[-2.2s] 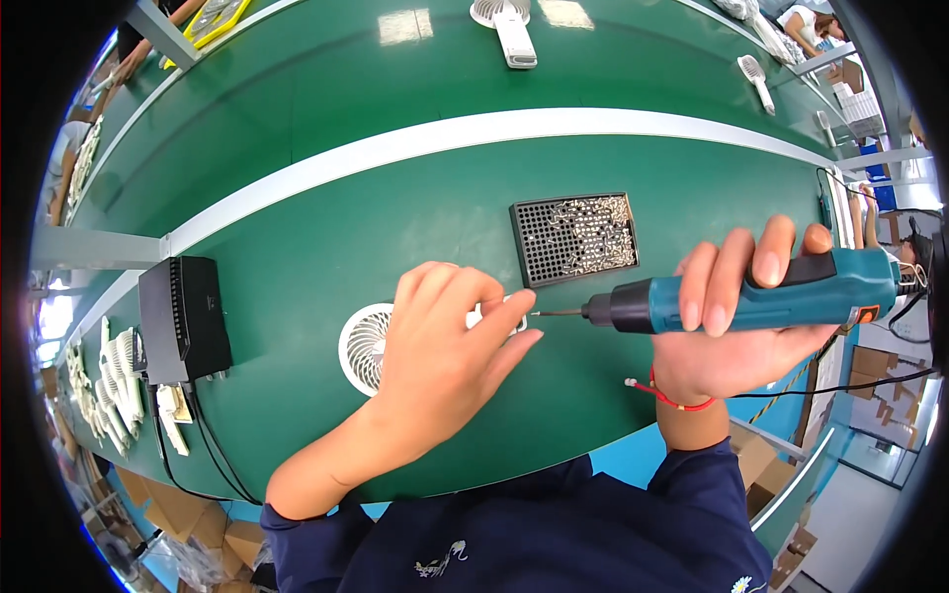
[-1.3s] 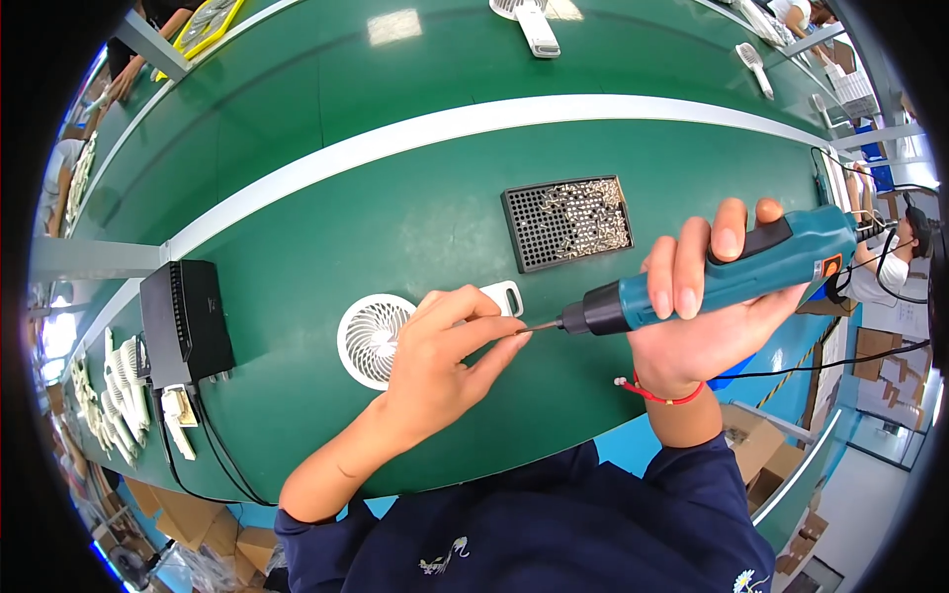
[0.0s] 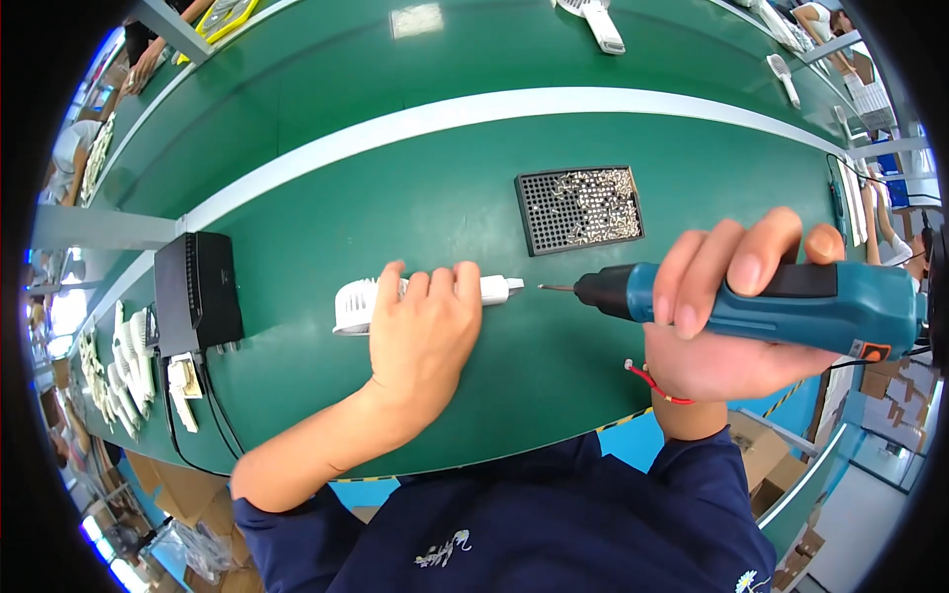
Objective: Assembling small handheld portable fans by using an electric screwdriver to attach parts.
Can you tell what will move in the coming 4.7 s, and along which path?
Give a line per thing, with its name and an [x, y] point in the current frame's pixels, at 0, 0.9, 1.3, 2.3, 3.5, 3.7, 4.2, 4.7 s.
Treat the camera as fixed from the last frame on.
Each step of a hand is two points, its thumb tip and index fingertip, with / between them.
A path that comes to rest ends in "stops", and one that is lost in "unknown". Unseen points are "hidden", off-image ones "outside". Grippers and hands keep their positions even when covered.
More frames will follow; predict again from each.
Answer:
teal electric screwdriver: [756, 301] [666, 413] [613, 408] [721, 233] [719, 251] [704, 236] [615, 316] [591, 352]
white handheld fan: [415, 299] [433, 400] [434, 397] [422, 333] [452, 299] [452, 299] [430, 310] [429, 312]
left hand: [454, 305]/[455, 285] [470, 407]/[477, 368] [482, 402]/[483, 362] [467, 348]/[478, 307] [490, 309]/[499, 283] [497, 293]/[504, 269] [495, 329]/[516, 301] [482, 316]/[491, 278]
right hand: [860, 337]/[828, 238] [770, 405]/[687, 386] [688, 416]/[616, 370] [826, 302]/[768, 174] [792, 214]/[773, 217] [781, 219]/[758, 215] [745, 342]/[644, 250] [735, 398]/[597, 307]

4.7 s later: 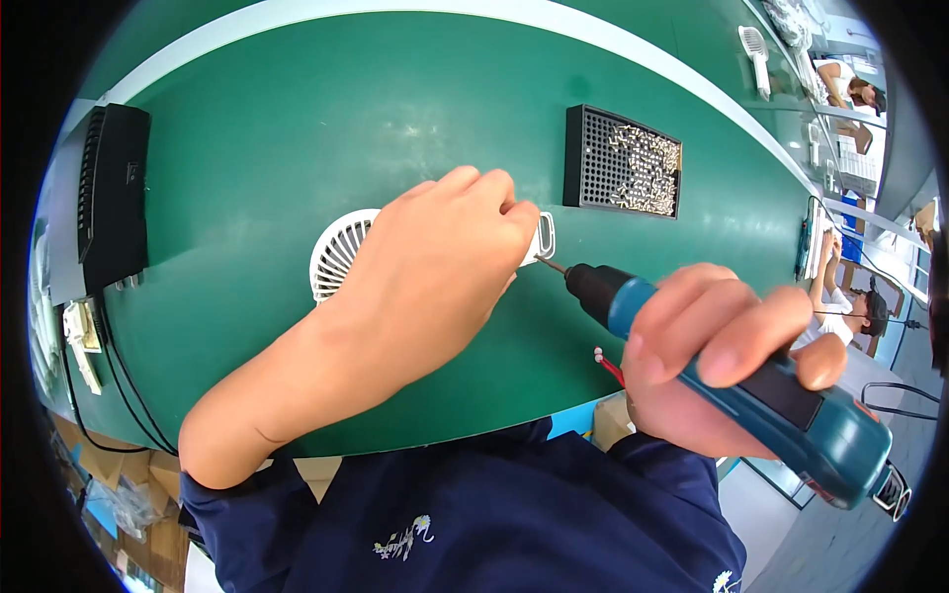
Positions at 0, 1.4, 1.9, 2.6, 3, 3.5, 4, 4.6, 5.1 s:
teal electric screwdriver: [727, 378] [759, 272] [768, 271] [797, 301] [671, 286] [658, 304] [652, 291] [679, 244] [688, 253]
white handheld fan: [421, 252] [427, 247] [425, 246] [432, 247] [503, 272] [493, 299] [483, 286] outside outside
left hand: [486, 266]/[513, 221] [500, 259]/[508, 232] [497, 260]/[506, 233] [487, 279]/[521, 223] [526, 322]/[587, 270] [528, 340]/[594, 301] [523, 336]/[589, 291] outside unknown
right hand: [835, 443]/[829, 366] [863, 349]/[851, 209] [867, 339]/[867, 217] [866, 340]/[873, 264] [624, 297]/[624, 255] [611, 312]/[610, 303] [605, 302]/[603, 293] [685, 224]/[666, 207] [687, 244]/[669, 223]

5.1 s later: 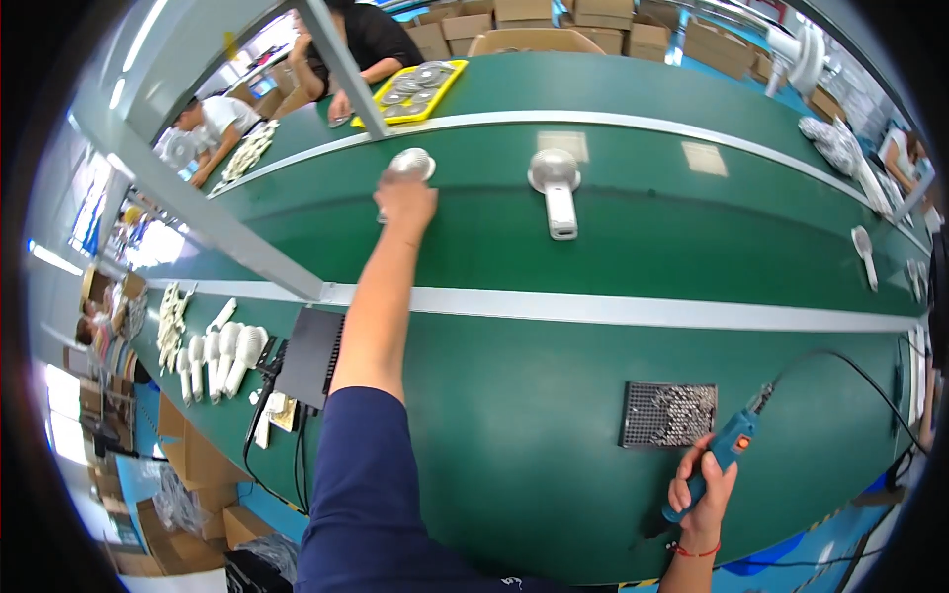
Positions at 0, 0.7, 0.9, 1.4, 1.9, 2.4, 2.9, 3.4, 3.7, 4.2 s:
teal electric screwdriver: [715, 460] [753, 428] [747, 410] [765, 423] [738, 399] [733, 401] [754, 439] [747, 459] stops
white handheld fan: [405, 178] [500, 421] [500, 426] [540, 440] stops
left hand: [428, 192]/[417, 167] [523, 439]/[516, 408] [517, 442]/[527, 430] [563, 499]/[582, 459] [551, 465]/[560, 434] [560, 468]/[563, 436] [567, 468]/[576, 440] [604, 472]/[605, 458] stops
right hand: [711, 453]/[702, 439] [789, 457]/[770, 391] [781, 427]/[756, 369] [836, 437]/[810, 371] [788, 415]/[760, 354] [776, 444]/[750, 354] [806, 464]/[784, 398] [834, 469]/[800, 405] [828, 463]/[791, 406] [824, 456]/[786, 404]

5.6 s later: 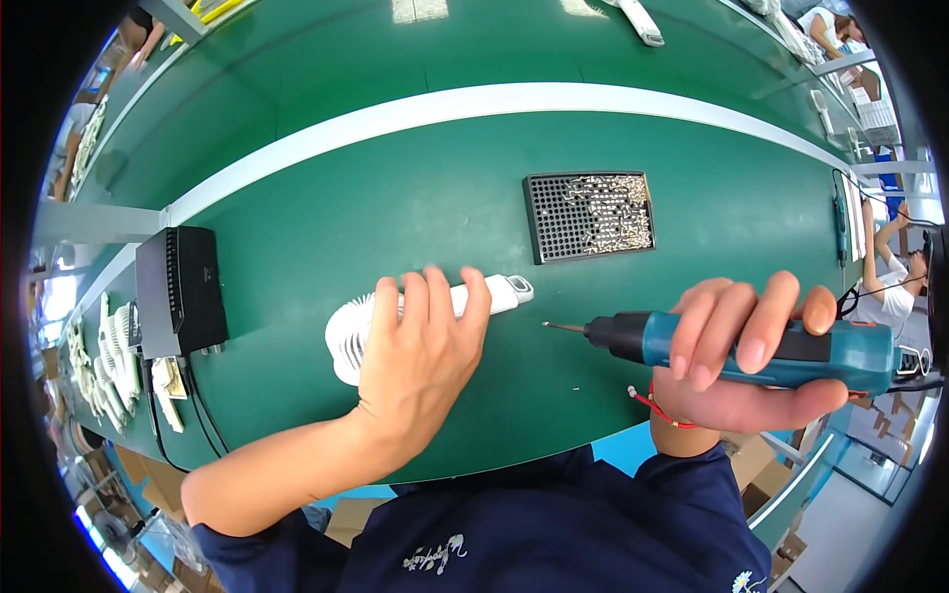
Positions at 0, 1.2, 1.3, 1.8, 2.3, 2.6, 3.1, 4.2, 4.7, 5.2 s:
teal electric screwdriver: [749, 347] [584, 360] [581, 363] [721, 412] [718, 428] [707, 453] [702, 455] [624, 412] [666, 384] [713, 255]
white handheld fan: [420, 316] [426, 338] [426, 338] [429, 333] [424, 341] [427, 343] [427, 343] [423, 338] [425, 330] [444, 338]
left hand: [440, 317]/[450, 279] [461, 348]/[464, 300] [463, 349]/[465, 301] [462, 348]/[465, 299] [488, 372]/[492, 328] [539, 435]/[541, 417] [534, 426]/[536, 415] [447, 353]/[452, 319] [450, 345]/[453, 310] [470, 346]/[479, 308]
right hand: [836, 417]/[832, 305] [638, 449]/[565, 267] [606, 462]/[558, 279] [783, 451]/[761, 374] [776, 458]/[753, 390] [794, 494]/[773, 425] [792, 488]/[764, 425] [682, 487]/[661, 345] [753, 445]/[717, 299] [749, 216]/[730, 209]

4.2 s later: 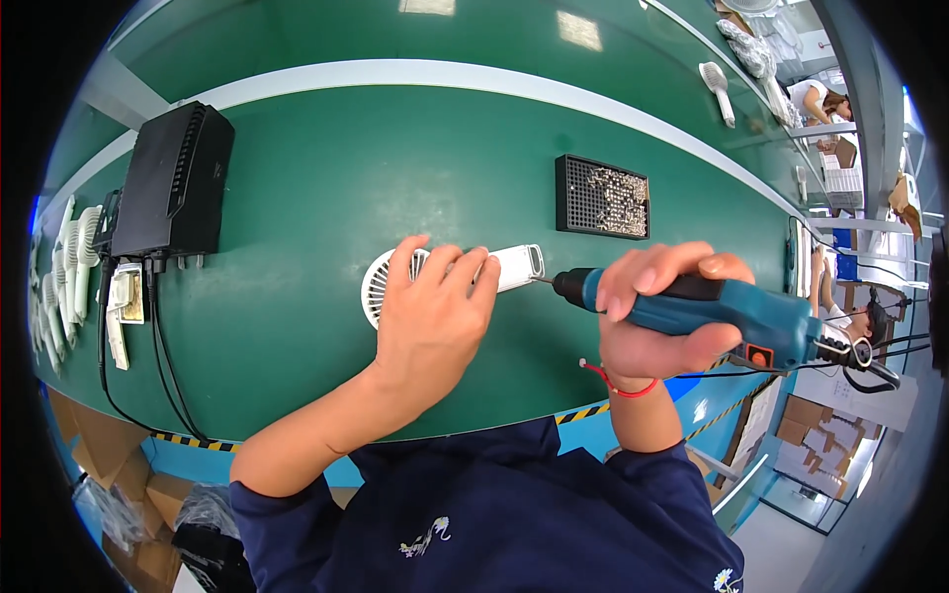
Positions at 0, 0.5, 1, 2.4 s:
teal electric screwdriver: [690, 308] [710, 294] [685, 263] [673, 252]
white handheld fan: [445, 280] [450, 272] [463, 286] [631, 55]
left hand: [469, 297]/[485, 262] [474, 289]/[487, 254] [489, 296]/[508, 257] [686, 128]/outside
right hand: [739, 360]/[713, 258] [775, 332]/[743, 235] [720, 235]/[705, 227] [706, 227]/[691, 215]

